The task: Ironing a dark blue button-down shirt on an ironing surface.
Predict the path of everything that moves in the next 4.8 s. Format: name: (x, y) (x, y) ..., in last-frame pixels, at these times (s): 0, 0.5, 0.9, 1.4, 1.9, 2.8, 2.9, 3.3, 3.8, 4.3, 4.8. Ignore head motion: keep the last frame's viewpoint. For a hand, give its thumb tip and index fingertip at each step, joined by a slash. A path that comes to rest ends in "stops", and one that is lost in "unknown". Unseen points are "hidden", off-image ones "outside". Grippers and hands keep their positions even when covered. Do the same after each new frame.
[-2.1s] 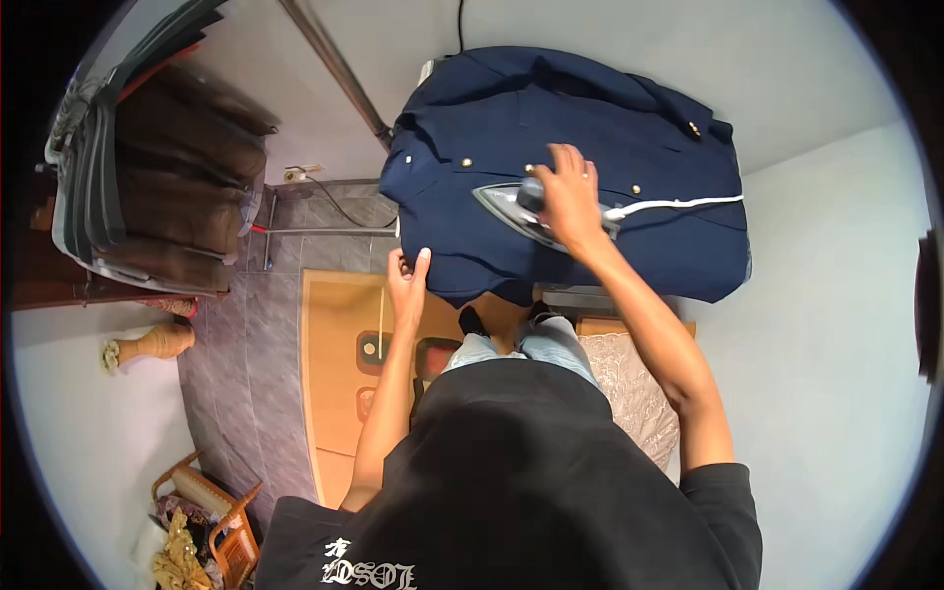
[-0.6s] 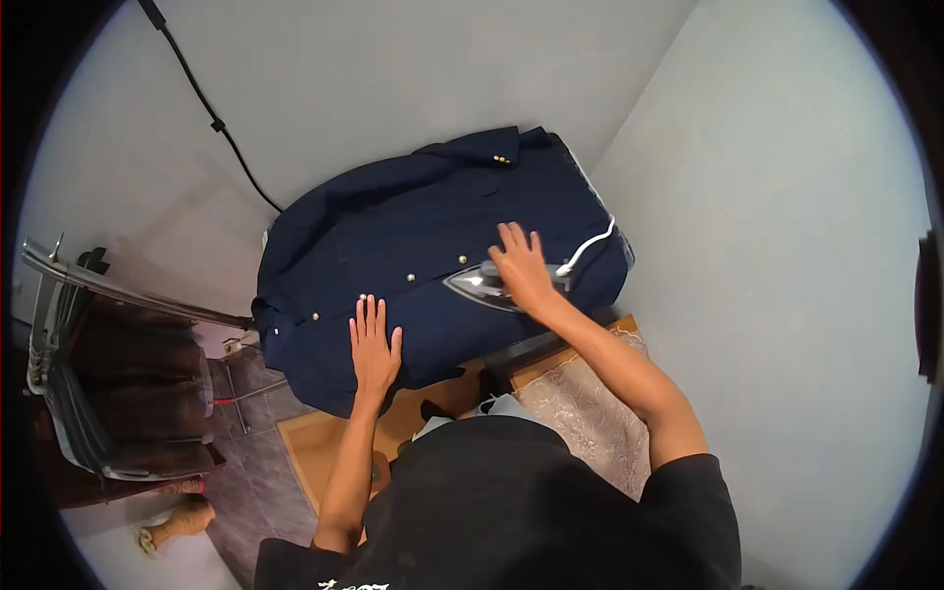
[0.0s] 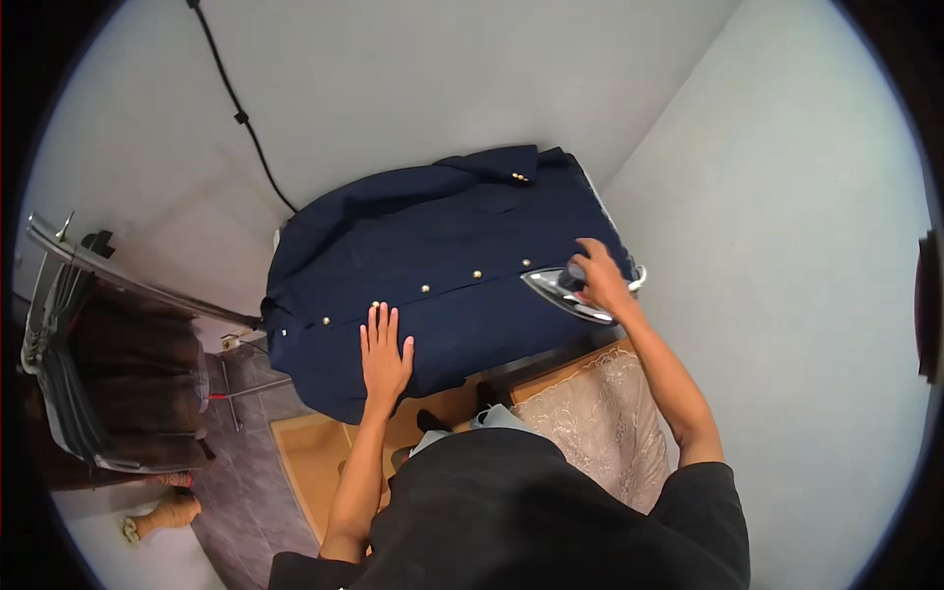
gray clothes iron with white cord: (572, 291) (626, 289) (537, 307) (363, 363) (375, 368) (485, 352) (514, 345) (568, 337) (544, 302) (657, 267) (419, 256)
left hand: (409, 338)/(393, 308) (409, 337)/(395, 307) (317, 380)/(303, 367) (313, 391)/(307, 393) (312, 388)/(314, 390) (401, 348)/(392, 318) (398, 350)/(388, 321) (396, 352)/(387, 322) (395, 352)/(387, 323) (392, 350)/(378, 321) (355, 277)/(332, 256)
right hand: (584, 286)/(575, 261) (636, 281)/(638, 258) (549, 302)/(533, 278) (369, 347)/(338, 331) (388, 357)/(357, 341) (487, 353)/(482, 339) (523, 348)/(517, 332) (581, 347)/(582, 321) (556, 298)/(551, 270) (662, 258)/(665, 241) (431, 248)/(406, 220)

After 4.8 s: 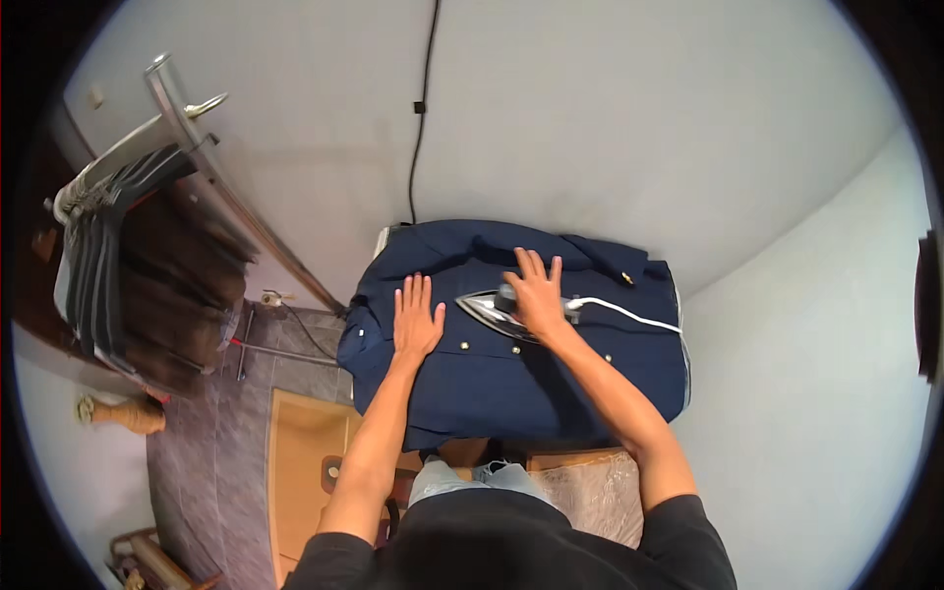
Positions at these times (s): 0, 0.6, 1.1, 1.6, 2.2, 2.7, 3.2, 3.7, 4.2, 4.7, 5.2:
gray clothes iron with white cord: (509, 311) (549, 301) (538, 291) (508, 282) (616, 312) (575, 294) (647, 306) (662, 306) (640, 307) (485, 296) (490, 277)
right hand: (521, 307)/(510, 273) (559, 291)/(551, 266) (551, 283)/(549, 257) (523, 267)/(516, 237) (624, 301)/(629, 279) (572, 266)/(577, 255) (653, 294)/(657, 276) (674, 297)/(684, 277) (654, 306)/(653, 277) (495, 292)/(488, 263) (504, 264)/(494, 223)

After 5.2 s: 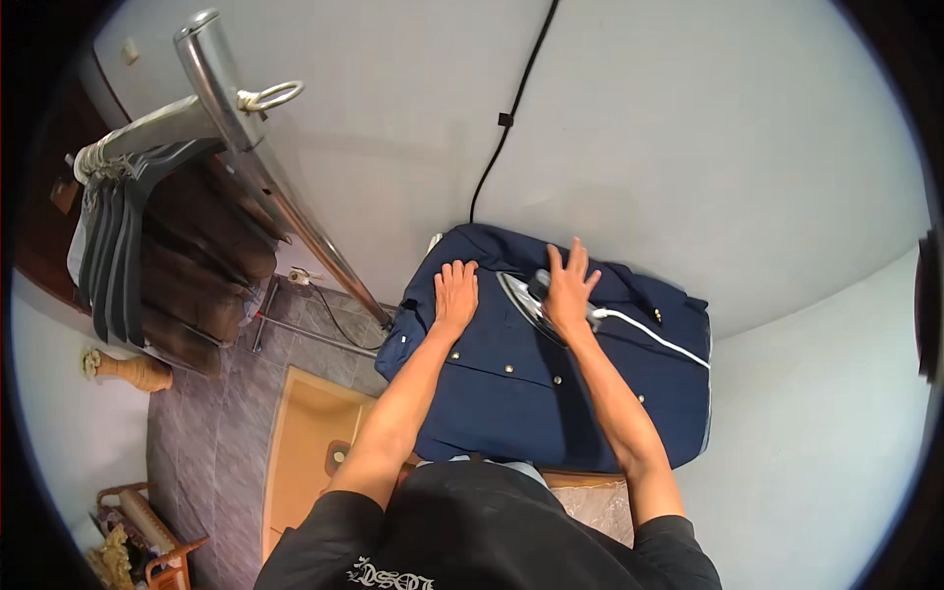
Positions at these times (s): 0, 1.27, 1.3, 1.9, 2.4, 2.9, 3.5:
gray clothes iron with white cord: (541, 302) (577, 327) (570, 329) (612, 353) (682, 369) (712, 336) (703, 348)
left hand: (475, 279)/(472, 265) (474, 288)/(467, 254) (473, 288)/(466, 254) (462, 285)/(458, 252) (459, 284)/(456, 250) unknown
right hand: (557, 291)/(555, 249) (591, 323)/(583, 288) (584, 324)/(576, 292) (626, 341)/(621, 318) (703, 359)/(704, 342) (732, 341)/(740, 320) (704, 358)/(718, 349)

